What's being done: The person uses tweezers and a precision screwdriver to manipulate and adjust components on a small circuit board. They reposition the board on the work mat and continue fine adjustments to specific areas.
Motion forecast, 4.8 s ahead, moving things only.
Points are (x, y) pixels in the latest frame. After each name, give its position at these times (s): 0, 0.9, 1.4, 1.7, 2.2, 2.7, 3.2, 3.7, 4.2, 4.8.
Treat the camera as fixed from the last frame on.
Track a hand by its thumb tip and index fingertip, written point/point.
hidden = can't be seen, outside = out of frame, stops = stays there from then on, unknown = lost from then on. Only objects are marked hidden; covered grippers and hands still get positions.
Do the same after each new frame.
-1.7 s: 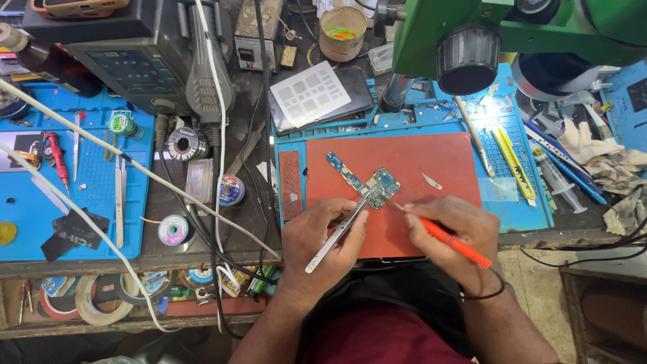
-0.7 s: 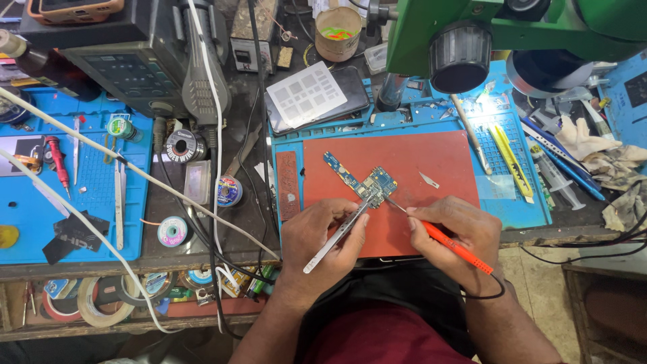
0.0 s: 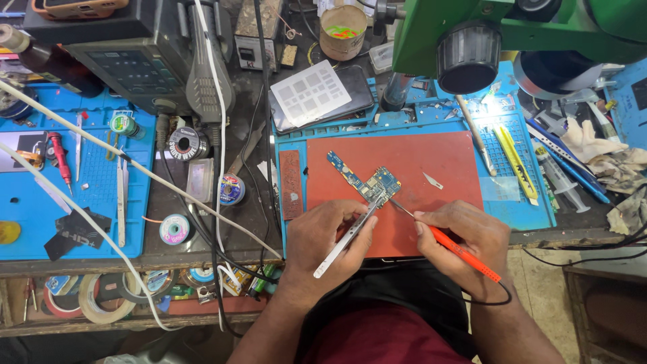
orange-red probe tool with black cable: (451, 245) (445, 241) (446, 239) (448, 237) (443, 238) (447, 236) (447, 235) (449, 235) (449, 237) (439, 235)
left hand: (373, 221)/(361, 211) (369, 215)/(355, 207) (366, 215)/(354, 206) (366, 212)/(354, 204) (365, 211)/(353, 203) (365, 211)/(353, 203) (365, 211)/(353, 203) (365, 212)/(353, 204) (360, 212)/(348, 204) (358, 212)/(346, 203)
right hand: (419, 225)/(420, 215) (413, 225)/(413, 212) (415, 219)/(415, 205) (415, 215)/(417, 203) (412, 220)/(411, 206) (415, 213)/(416, 201) (415, 215)/(414, 200) (415, 214)/(416, 201) (416, 217)/(419, 201) (406, 217)/(406, 203)

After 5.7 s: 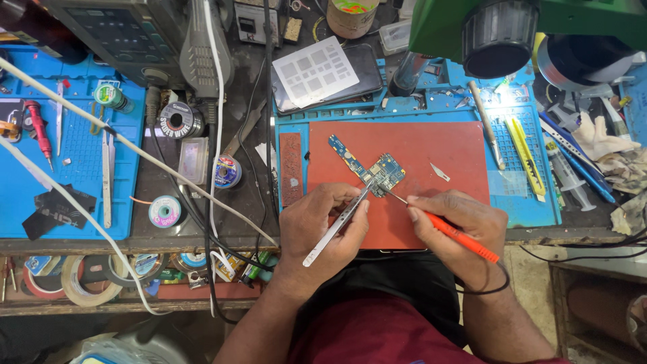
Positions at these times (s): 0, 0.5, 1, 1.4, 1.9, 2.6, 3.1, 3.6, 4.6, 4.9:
silver tweezers with perforated handle: (339, 223) (334, 226) (336, 226) (336, 225) (344, 224) (402, 182) (358, 215) (350, 211) (346, 215) (346, 215)
orange-red probe tool with black cable: (449, 231) (449, 231) (448, 229) (456, 227) (455, 233) (494, 228) (477, 234) (460, 231) stops
left hand: (365, 202)/(352, 192) (361, 205)/(348, 196) (362, 206)/(348, 196) (364, 204)/(350, 195) (371, 203)/(358, 195) (467, 181)/(463, 173) (390, 198)/(379, 192) (380, 197)/(368, 187) (376, 199)/(365, 190) (374, 198)/(364, 189)
right hand: (414, 212)/(414, 195) (416, 209)/(418, 195) (416, 209)/(417, 195) (422, 205)/(422, 192) (424, 213)/(424, 197) (470, 219)/(471, 205) (441, 213)/(444, 204) (427, 210)/(430, 198) stops

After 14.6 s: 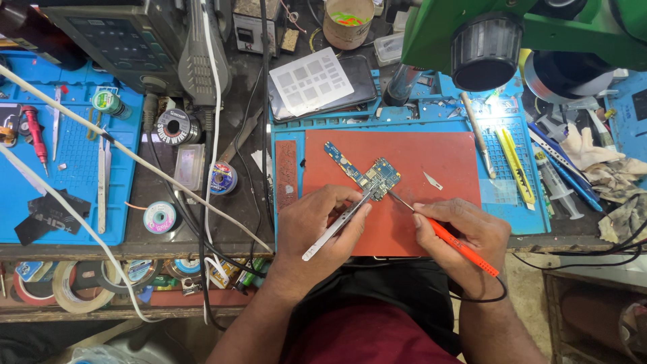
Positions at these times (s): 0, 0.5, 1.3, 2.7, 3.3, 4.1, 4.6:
blue L-shaped circuit board: (374, 177) (374, 177) (374, 177) (381, 180) (379, 194) (382, 199) (378, 201)
silver tweezers with perforated handle: (338, 224) (333, 222) (327, 223) (430, 153) stops
orange-red probe tool with black cable: (450, 240) (443, 228) (454, 226) (515, 214) (484, 203) (483, 255) (447, 248)
left hand: (367, 206)/(355, 197) (364, 200)/(352, 191) (376, 202)/(364, 190) (382, 203)/(407, 156) (411, 222)/(423, 175) (382, 225)/(396, 160) (354, 223)/(372, 150)
right hand: (417, 216)/(419, 204) (408, 204)/(411, 192) (422, 206)/(428, 197) (485, 188)/(490, 172) (459, 197)/(465, 170) (450, 234)/(444, 218) (413, 233)/(411, 217)

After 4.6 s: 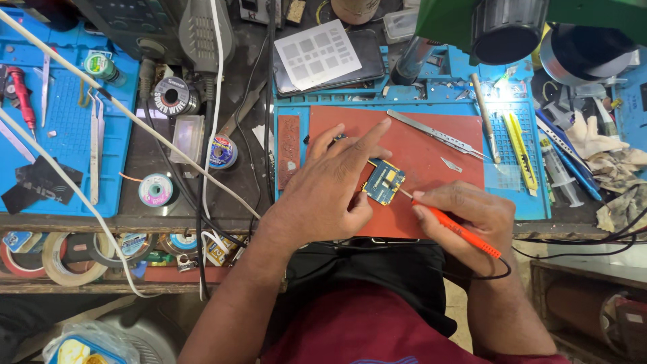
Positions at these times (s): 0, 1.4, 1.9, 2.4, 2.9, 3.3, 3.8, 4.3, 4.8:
blue L-shaped circuit board: (382, 180) (377, 183) (380, 183) (388, 182) (389, 180) (395, 173) (389, 158) (377, 157) (373, 157)
orange-red probe tool with black cable: (454, 226) (447, 231) (455, 222) (483, 208) (458, 235) (480, 213) (484, 215) (437, 209) (433, 213)
left hand: (360, 199)/(385, 121) (357, 199)/(380, 123) (359, 199)/(382, 122) (397, 213)/(380, 140) (400, 239)/(394, 139) (397, 239)/(397, 143) (415, 221)/(380, 123) (392, 202)/(359, 120) (389, 201)/(355, 120)
right hand: (419, 211)/(419, 194) (414, 215)/(414, 199) (423, 206)/(421, 190) (464, 190)/(458, 178) (433, 219)/(438, 203) (459, 192)/(456, 182) (459, 197)/(459, 185) (408, 198)/(412, 181) (406, 198)/(410, 182)

